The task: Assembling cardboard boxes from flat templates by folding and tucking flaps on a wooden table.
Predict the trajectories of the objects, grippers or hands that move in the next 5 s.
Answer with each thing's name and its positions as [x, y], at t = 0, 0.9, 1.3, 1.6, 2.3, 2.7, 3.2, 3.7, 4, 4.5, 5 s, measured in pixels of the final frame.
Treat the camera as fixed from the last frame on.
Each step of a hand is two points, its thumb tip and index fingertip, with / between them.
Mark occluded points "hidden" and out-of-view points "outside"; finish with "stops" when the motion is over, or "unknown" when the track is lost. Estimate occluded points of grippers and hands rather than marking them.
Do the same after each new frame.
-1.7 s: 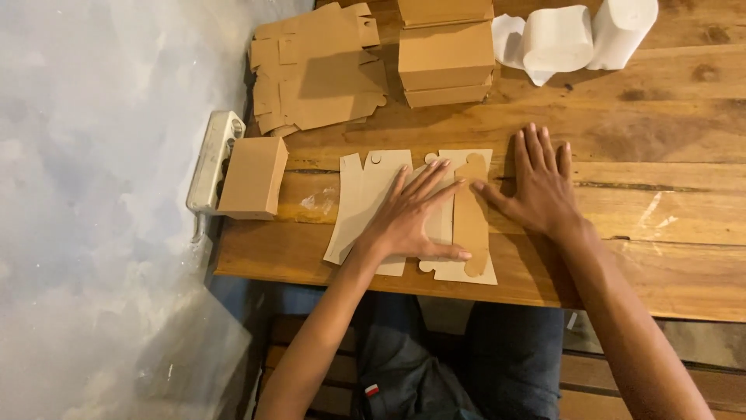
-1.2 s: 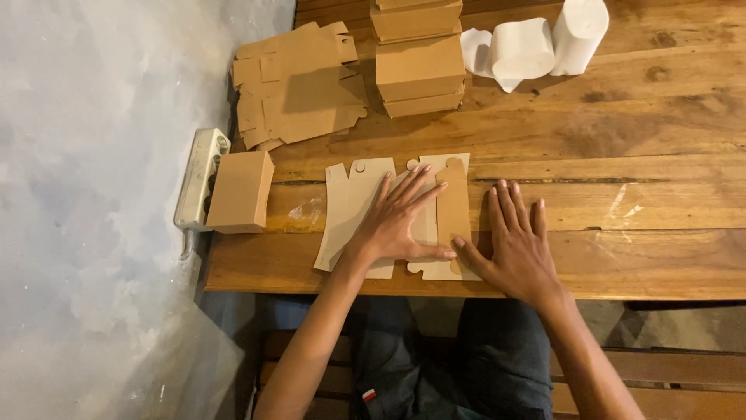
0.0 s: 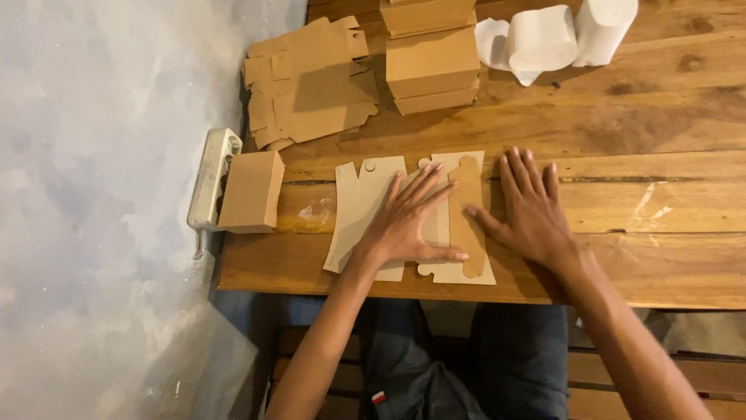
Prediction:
flat die-cut cardboard box template: [410, 218] [411, 218] [410, 217] [409, 218] [408, 219] [409, 219] [409, 220] [409, 221] [409, 221] [407, 219] [402, 195]
left hand: [464, 265]/[458, 185] [464, 264]/[458, 183] [464, 264]/[458, 184] [463, 265]/[458, 186] [463, 267]/[456, 187] [464, 265]/[457, 185] [463, 267]/[457, 185] [463, 268]/[457, 187] [462, 265]/[455, 185] [430, 214]/[436, 171] [405, 302]/[425, 271]
right hand: [468, 214]/[501, 160] [466, 176]/[504, 136] [465, 170]/[505, 133] [468, 195]/[501, 156] [472, 200]/[494, 162] [469, 163]/[498, 129] [459, 226]/[487, 187] [467, 197]/[486, 164] [466, 168]/[492, 134] [434, 236]/[481, 185] [506, 191]/[492, 168]

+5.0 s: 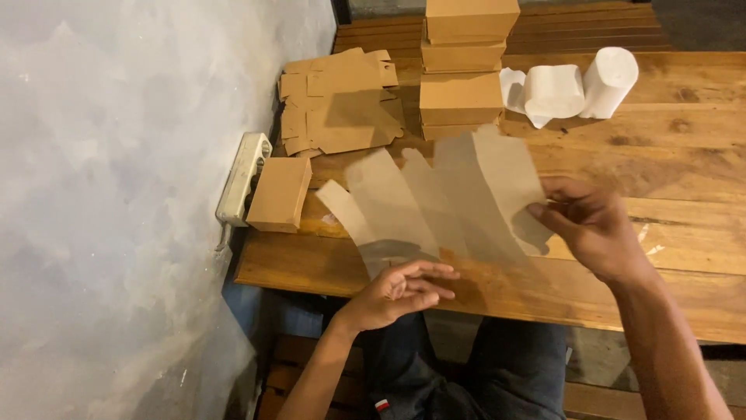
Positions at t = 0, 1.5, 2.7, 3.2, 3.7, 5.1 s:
flat die-cut cardboard box template: [436, 204] [432, 235] [430, 238] stops
left hand: [435, 299]/[452, 274] [479, 269]/[489, 201] [476, 229]/[482, 200] stops
right hand: [531, 209]/[520, 188] [486, 263]/[509, 196] [486, 261]/[503, 173] [491, 247]/[504, 174] [491, 211]/[511, 171] [492, 214]/[508, 175]

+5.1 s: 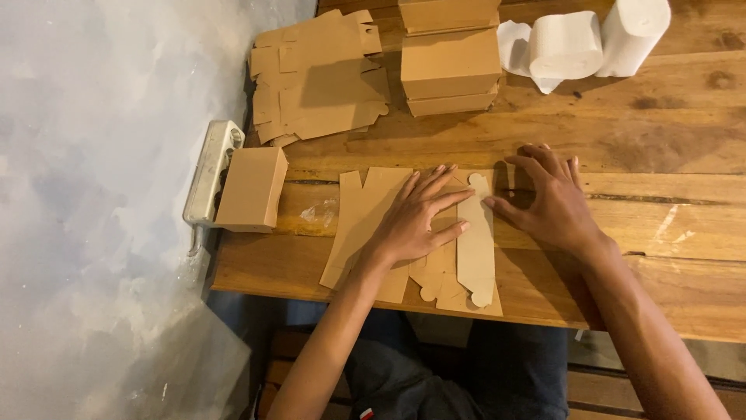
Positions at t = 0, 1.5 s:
right hand: [487, 205]/[506, 156] [486, 236]/[499, 162]

